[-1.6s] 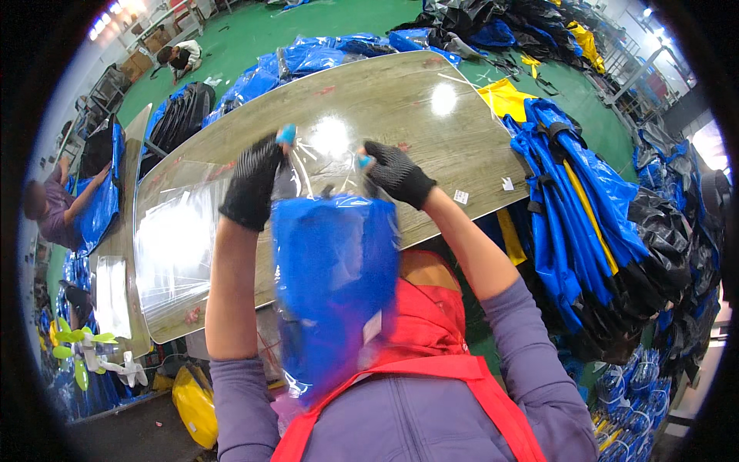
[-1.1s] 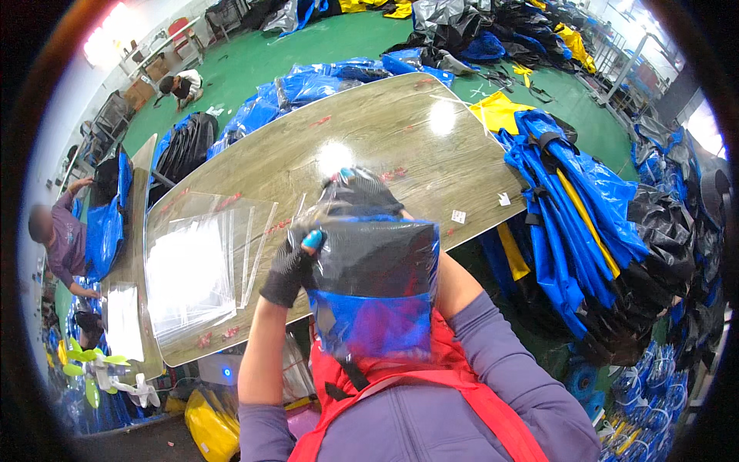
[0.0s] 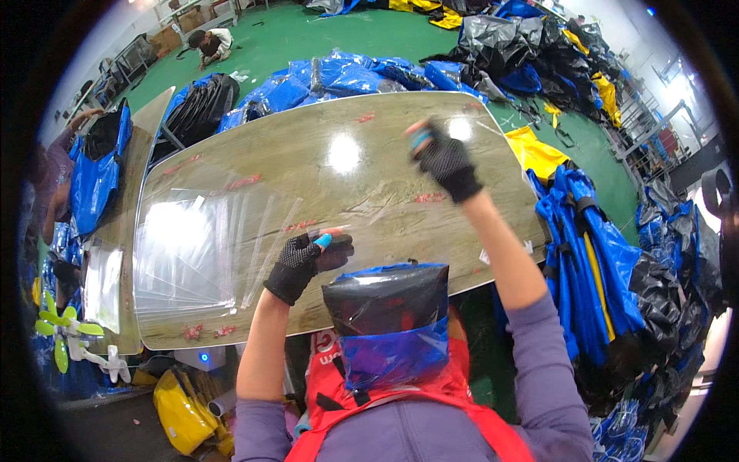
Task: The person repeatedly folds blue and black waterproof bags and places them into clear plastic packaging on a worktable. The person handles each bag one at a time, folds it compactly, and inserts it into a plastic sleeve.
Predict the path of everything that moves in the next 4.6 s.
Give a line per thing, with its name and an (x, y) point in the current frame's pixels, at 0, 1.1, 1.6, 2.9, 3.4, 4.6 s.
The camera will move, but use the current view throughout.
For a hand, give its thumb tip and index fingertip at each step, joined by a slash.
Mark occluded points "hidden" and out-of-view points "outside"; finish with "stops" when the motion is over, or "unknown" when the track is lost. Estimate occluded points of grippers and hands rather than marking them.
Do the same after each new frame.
folded blue and black bag in clear packaging: (389, 323) (394, 319) (371, 323) hidden hidden hidden
blue and black waterproof bag: (621, 268) (621, 268) (621, 268) (370, 248) (361, 250) (351, 236)
thin adhesive backing strip: (387, 199) (412, 222) (412, 222) hidden hidden hidden
left hand: (327, 236)/(342, 231) (303, 318)/(323, 306) (328, 284)/(323, 267) (252, 390)/(232, 373) (230, 357)/(212, 334) (355, 252)/(358, 216)
right hand: (391, 152)/(387, 151) (456, 292)/(446, 284) (508, 258)/(515, 239) (507, 229)/(515, 231) (528, 231)/(530, 221) (534, 186)/(539, 188)

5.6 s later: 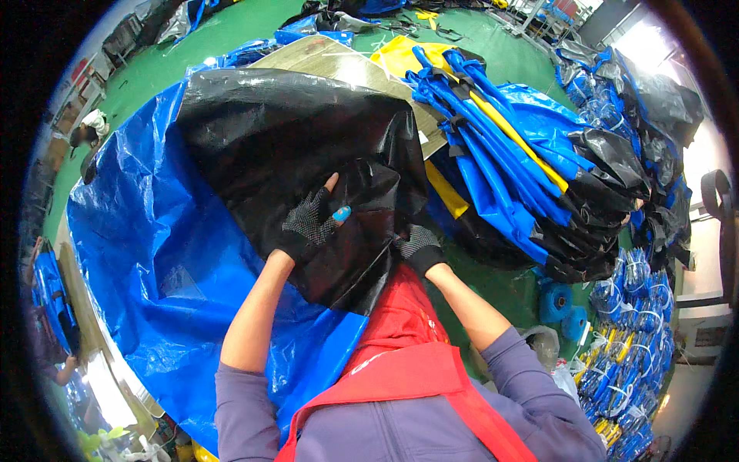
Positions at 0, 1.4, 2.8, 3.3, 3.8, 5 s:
blue and black waterproof bag: (242, 219) (255, 241) (254, 196) (271, 227) (286, 241) (280, 237)
left hand: (344, 213)/(331, 175) (266, 364)/(248, 349) (167, 222)/(136, 211) (261, 207)/(252, 184) (204, 243)/(188, 214) (235, 225)/(224, 197)
right hand: (390, 234)/(400, 231) (351, 179)/(342, 149) (302, 134)/(300, 126) (261, 148)/(262, 139) (306, 200)/(296, 177) (316, 120)/(304, 94)

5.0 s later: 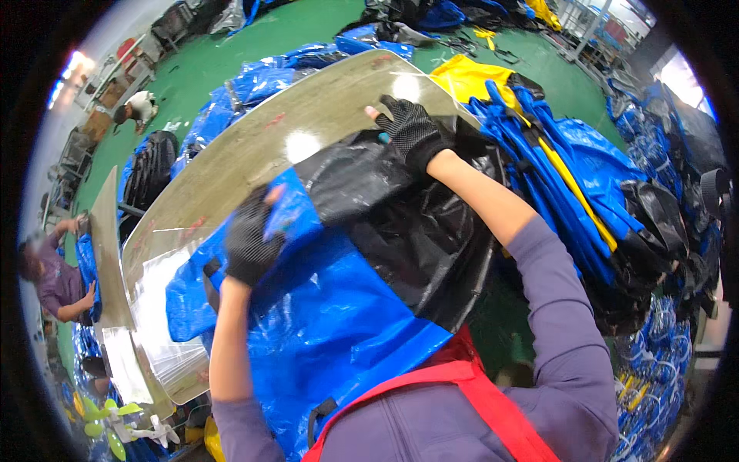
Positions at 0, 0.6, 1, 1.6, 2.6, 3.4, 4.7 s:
blue and black waterproof bag: (341, 266) (324, 247) (297, 259) (332, 247) (340, 244) (334, 261) (305, 278)
left hand: (293, 244)/(283, 213) (327, 285)/(335, 260) (216, 385)/(199, 373) (346, 298)/(322, 251) (346, 293)/(360, 267) (209, 330)/(196, 334) (416, 278)/(411, 234)
right hand: (385, 146)/(375, 118) (380, 210)/(395, 198) (390, 200)/(415, 197) (405, 207)/(421, 182) (358, 196)/(371, 179) (377, 191)/(399, 183) (355, 247)/(353, 187)

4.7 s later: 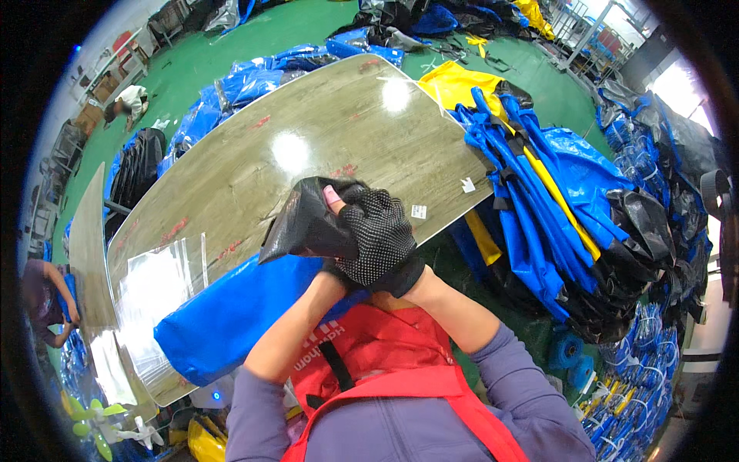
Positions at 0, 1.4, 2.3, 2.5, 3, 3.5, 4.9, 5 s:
blue and black waterproof bag: (283, 283) (276, 304) (326, 261) (327, 257) (337, 293) (353, 293) (384, 271) (372, 277)
left hand: (394, 285)/(391, 241) (188, 369)/(194, 359) (347, 273)/(340, 227) (345, 263)/(341, 223) (274, 250)/(317, 235) (328, 298)/(317, 261) (281, 276)/(276, 271) (273, 273)/(272, 268)
right hand: (333, 254)/(332, 194) (257, 319)/(243, 291) (322, 363)/(306, 328) (349, 289)/(353, 239) (398, 280)/(395, 242) (389, 284)/(386, 268) (424, 252)/(417, 249) (410, 262)/(402, 256)

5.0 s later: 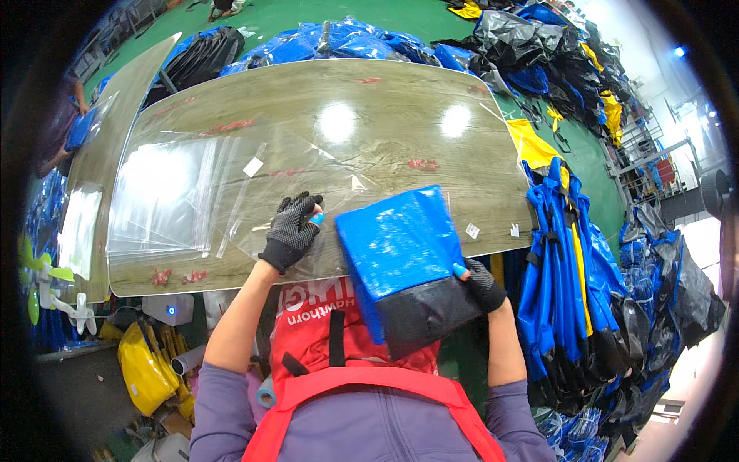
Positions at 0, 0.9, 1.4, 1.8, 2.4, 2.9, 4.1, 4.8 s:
blue and black waterproof bag: (406, 266) (339, 297) (340, 303) (357, 307) (366, 283) (355, 286) (357, 302) (361, 306)
clear plastic sleeve: (294, 196) (333, 180) (351, 208) (372, 227) (376, 216) (359, 215) (368, 237) (361, 257)
left hand: (319, 217)/(318, 211) (284, 249)/(271, 219) (296, 277)/(293, 259) (309, 308)/(302, 283) (300, 306)/(301, 284) (326, 324)/(324, 307) (316, 307)/(309, 276) (317, 303)/(313, 282)
right hand: (450, 268)/(439, 261) (389, 242)/(388, 244) (392, 310)/(392, 304) (393, 305)/(388, 284) (404, 329)/(396, 292) (394, 326)/(383, 323) (398, 353)/(388, 313) (408, 316)/(396, 289)

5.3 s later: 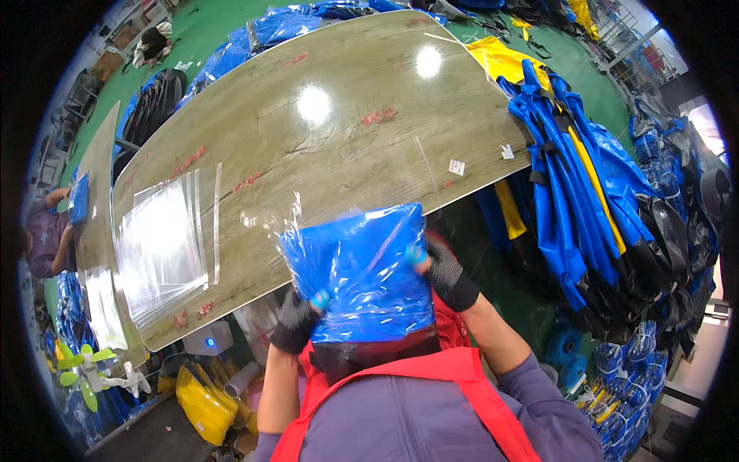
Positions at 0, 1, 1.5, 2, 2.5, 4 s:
blue and black waterproof bag: (364, 286) (356, 287) (361, 299) (348, 281) (360, 297) (355, 289)
clear plastic sleeve: (356, 266) (353, 270) (367, 311) (352, 305) (366, 318) (357, 300)
left hand: (323, 298)/(323, 279) (317, 294)/(316, 274) (306, 298)/(306, 266) (325, 272)/(306, 239) (352, 301)/(318, 243) (283, 256)/(282, 246)
right hand: (395, 283)/(387, 262) (412, 266)/(400, 246) (433, 181)/(387, 174) (380, 264)/(392, 158) (319, 271)/(329, 220) (386, 236)/(381, 204)

